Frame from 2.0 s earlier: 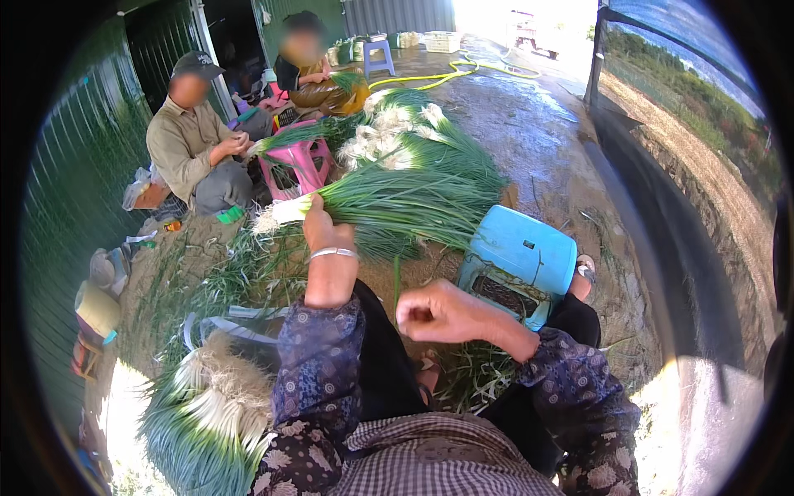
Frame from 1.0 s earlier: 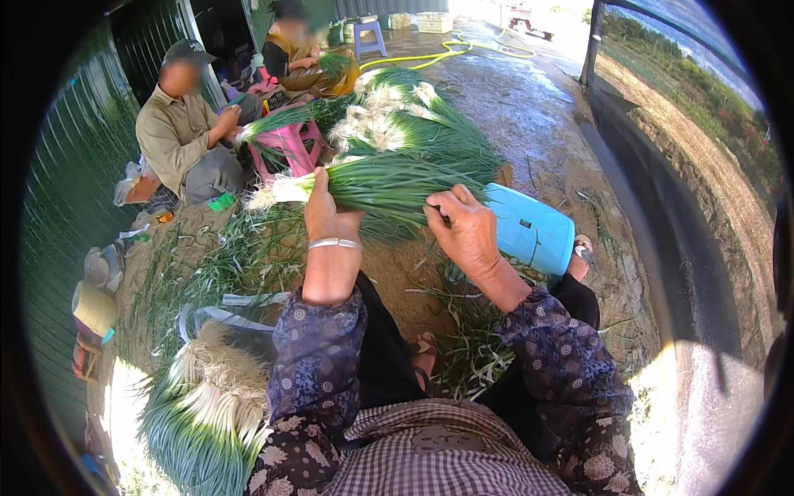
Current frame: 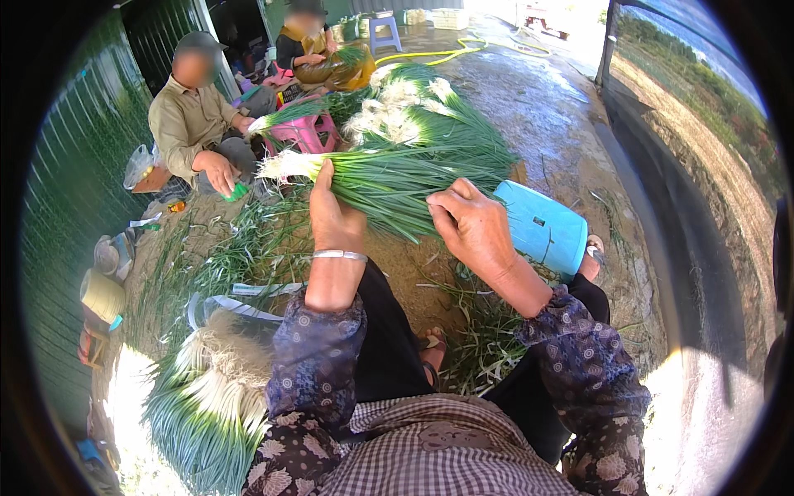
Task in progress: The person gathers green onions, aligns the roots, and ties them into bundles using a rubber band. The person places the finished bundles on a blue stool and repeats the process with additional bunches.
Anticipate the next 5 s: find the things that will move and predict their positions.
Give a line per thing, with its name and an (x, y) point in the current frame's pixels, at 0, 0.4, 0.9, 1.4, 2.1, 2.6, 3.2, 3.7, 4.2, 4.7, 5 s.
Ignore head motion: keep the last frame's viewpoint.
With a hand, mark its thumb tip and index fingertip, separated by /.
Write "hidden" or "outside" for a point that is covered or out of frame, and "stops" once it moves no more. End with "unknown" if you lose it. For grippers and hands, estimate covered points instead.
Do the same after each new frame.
bunch of green onions: (375, 180) (384, 182) (392, 196) (228, 182) (55, 326) (188, 386) (181, 385) (181, 377) hidden hidden hidden
left hand: (324, 160)/(339, 153) (333, 164)/(352, 157) (331, 170)/(345, 165) (176, 173)/(180, 163) (70, 342)/(53, 333) (203, 403)/(174, 380) (203, 395)/(171, 371) (189, 393)/(160, 359) (315, 240)/(313, 220) (428, 215)/(428, 203) (430, 184)/(429, 173)
right hand: (436, 209)/(438, 203) (439, 218)/(448, 219) (418, 274)/(430, 273) (536, 270)/(541, 255) (571, 296)/(558, 290) (577, 294)/(565, 285) (585, 288)/(577, 279) (587, 286)/(581, 283) (579, 292)/(577, 294) (578, 302)/(576, 302) (582, 310)/(581, 308)

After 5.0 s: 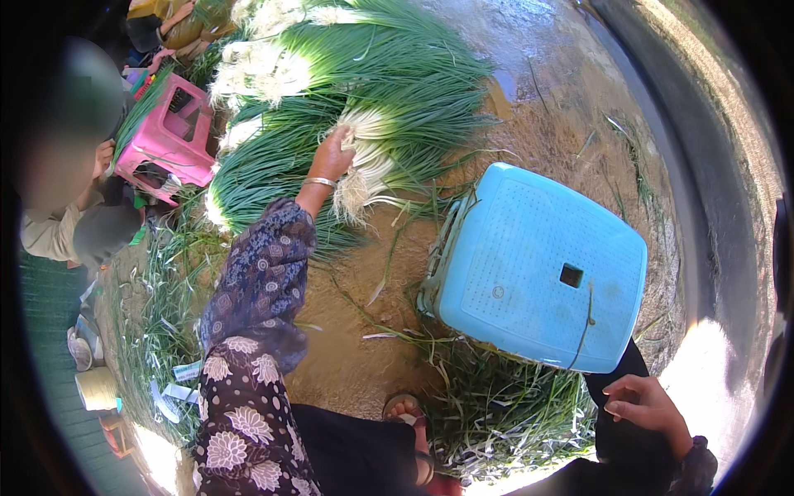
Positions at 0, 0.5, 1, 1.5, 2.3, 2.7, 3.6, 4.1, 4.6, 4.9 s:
bunch of green onions: (399, 122) (413, 118) (444, 82) (592, 327) (646, 394) (652, 475) (546, 450) (557, 435) (559, 435) (559, 445)
bunch of green onions: hidden hidden hidden (540, 288) (572, 358) (581, 418) hidden hidden hidden hidden
left hand: (352, 148)/(348, 128) (358, 141)/(346, 148) (401, 33)/(391, 42) (568, 381)/(544, 371) (515, 429)/(519, 425) outside/(539, 470) (465, 464)/(473, 440) (468, 452)/(473, 431) (468, 445)/(470, 429) (466, 449)/(464, 437)
right hand: (611, 408)/(610, 395) (619, 404)/(616, 394) (618, 395)/(619, 382) (590, 435)/(578, 393) (636, 417)/(627, 404) outside/(577, 470) outside (494, 476)/(487, 470) (530, 471)/(549, 453) outside

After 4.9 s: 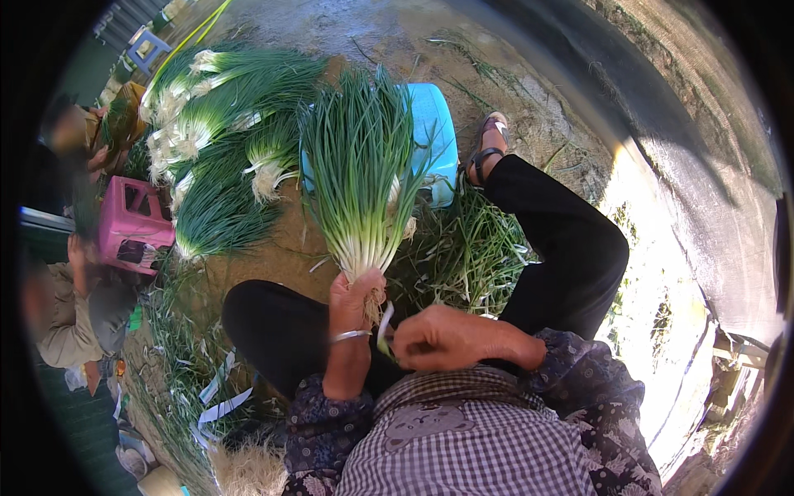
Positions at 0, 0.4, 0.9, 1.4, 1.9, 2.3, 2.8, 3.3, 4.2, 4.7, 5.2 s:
bunch of green onions: (362, 186) (363, 179) (359, 186) (363, 187) (369, 196) (372, 193) (366, 190) (364, 189) (353, 189) (363, 196) (367, 205)
left hand: (369, 271)/(368, 267) (369, 269)/(370, 267) (368, 271)/(364, 256) (374, 271)/(361, 253) (368, 276)/(361, 259) (371, 273)/(363, 258) (359, 269)/(356, 255) (368, 272)/(359, 255) stops
right hand: (410, 355)/(410, 348) (400, 227)/(403, 238) (435, 286)/(438, 266) (455, 345)/(452, 334) (409, 253)/(411, 246) (423, 317)/(429, 319) (386, 253)/(386, 241) (387, 225)/(396, 228) (358, 227)/(361, 224) (374, 231)/(380, 235) (405, 289)/(412, 283)

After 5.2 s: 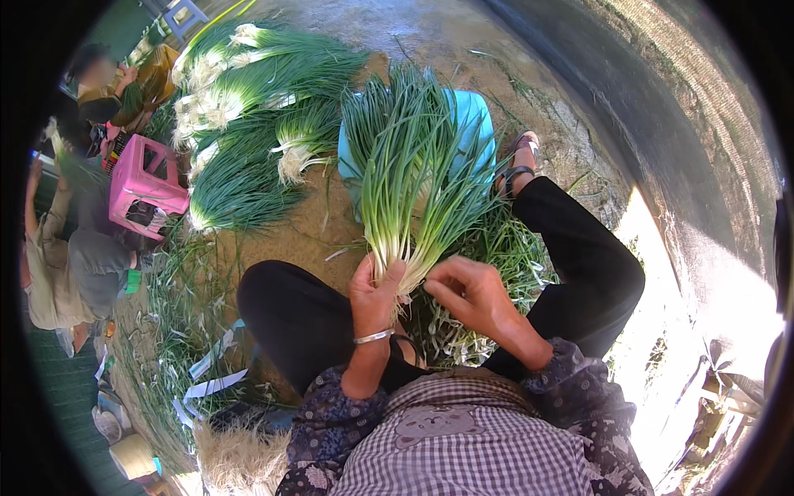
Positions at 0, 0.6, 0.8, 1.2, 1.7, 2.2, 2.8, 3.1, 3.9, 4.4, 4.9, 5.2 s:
bunch of green onions: (409, 198) (410, 183) (407, 177) (407, 178) (415, 181) (284, 6) (418, 162) (416, 182) (402, 186) (404, 184) (410, 194) (408, 202)
left hand: (402, 260)/(397, 246) (403, 260)/(400, 247) (396, 261)/(392, 246) (395, 261)/(392, 247) (395, 262)/(386, 243) (263, 105)/(241, 75) (373, 253)/(369, 244) (378, 255)/(397, 254) (403, 281)/(398, 248) (415, 273)/(411, 253) (404, 278)/(406, 259) (402, 286)/(407, 267)
right hand: (437, 287)/(444, 282) (405, 225)/(411, 220) (397, 224)/(407, 224) (406, 219)/(414, 224) (470, 337)/(473, 327) (457, 299)/(448, 285) (421, 250)/(413, 247) (417, 286)/(405, 276) (445, 356)/(443, 352) (434, 241)/(445, 236) (509, 286)/(512, 283) (455, 257)/(450, 252)

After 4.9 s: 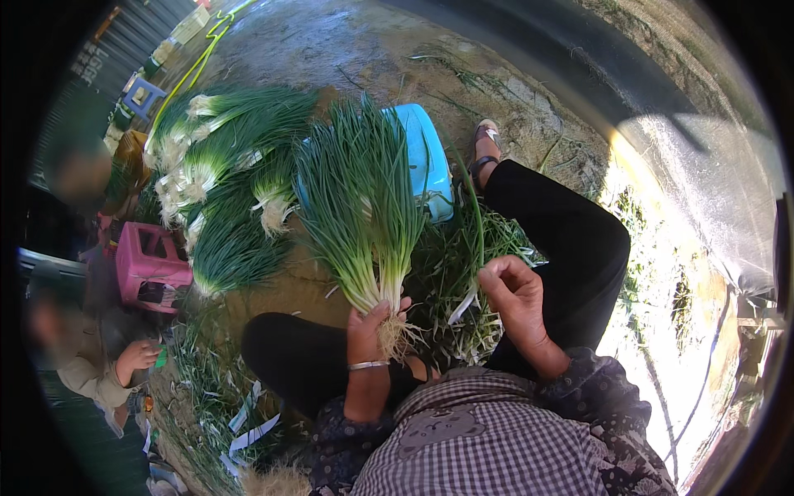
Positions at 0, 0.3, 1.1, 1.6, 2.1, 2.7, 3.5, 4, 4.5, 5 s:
bunch of green onions: (368, 223) (367, 232) (367, 227) (368, 230) (369, 223) (358, 225) (385, 225) (375, 222) (372, 228) (390, 236)
left hand: (383, 302)/(383, 283) (380, 310)/(384, 290) (380, 306)/(381, 286) (387, 310)/(379, 293) (387, 307)/(381, 290) (396, 311)/(379, 286) (420, 313)/(402, 285) (397, 306)/(393, 284) (388, 308)/(385, 289) (419, 344)/(434, 322)
right hand: (476, 286)/(479, 282) (419, 272)/(418, 267) (436, 333)/(443, 327) (421, 287)/(419, 297) (430, 284)/(424, 292) (395, 266)/(401, 259) (468, 325)/(471, 322) (458, 314)/(458, 300) (413, 282)/(409, 270) (429, 271)/(378, 287)

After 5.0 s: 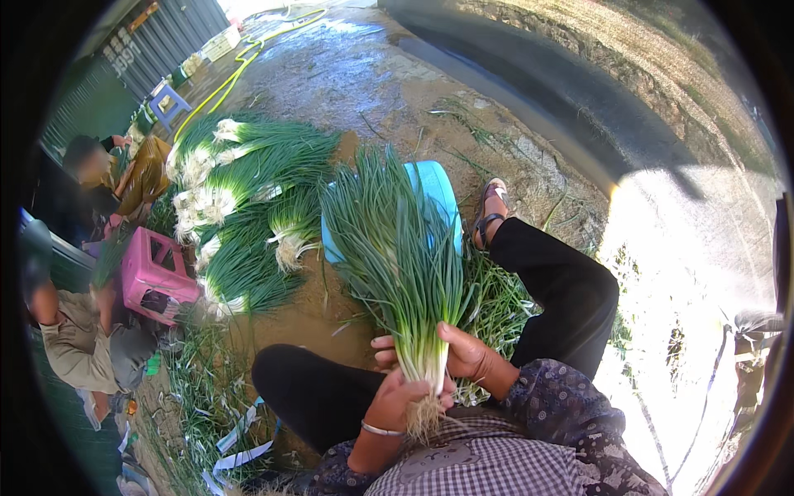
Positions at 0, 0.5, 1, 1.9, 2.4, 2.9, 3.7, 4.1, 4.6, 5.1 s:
bunch of green onions: (407, 285) (405, 248) (398, 276) (309, 333) hidden outside hidden hidden hidden hidden
bunch of green onions: hidden (358, 237) (358, 237) (358, 237) (358, 237) (358, 237) (358, 237) (372, 228) (371, 246) (379, 247)
left hand: (427, 383)/(440, 365) (447, 357)/(440, 326) (426, 347)/(437, 339) (300, 340)/(258, 324) unknown
right hand: (441, 318)/(391, 330) (393, 323)/(430, 261) (431, 382)/(445, 333) (447, 336)/(423, 286) (462, 220)/(450, 208) (466, 229)/(456, 217) (455, 280)/(445, 261) (406, 281)/(412, 277) (424, 325)/(419, 321) (422, 337)/(417, 330)

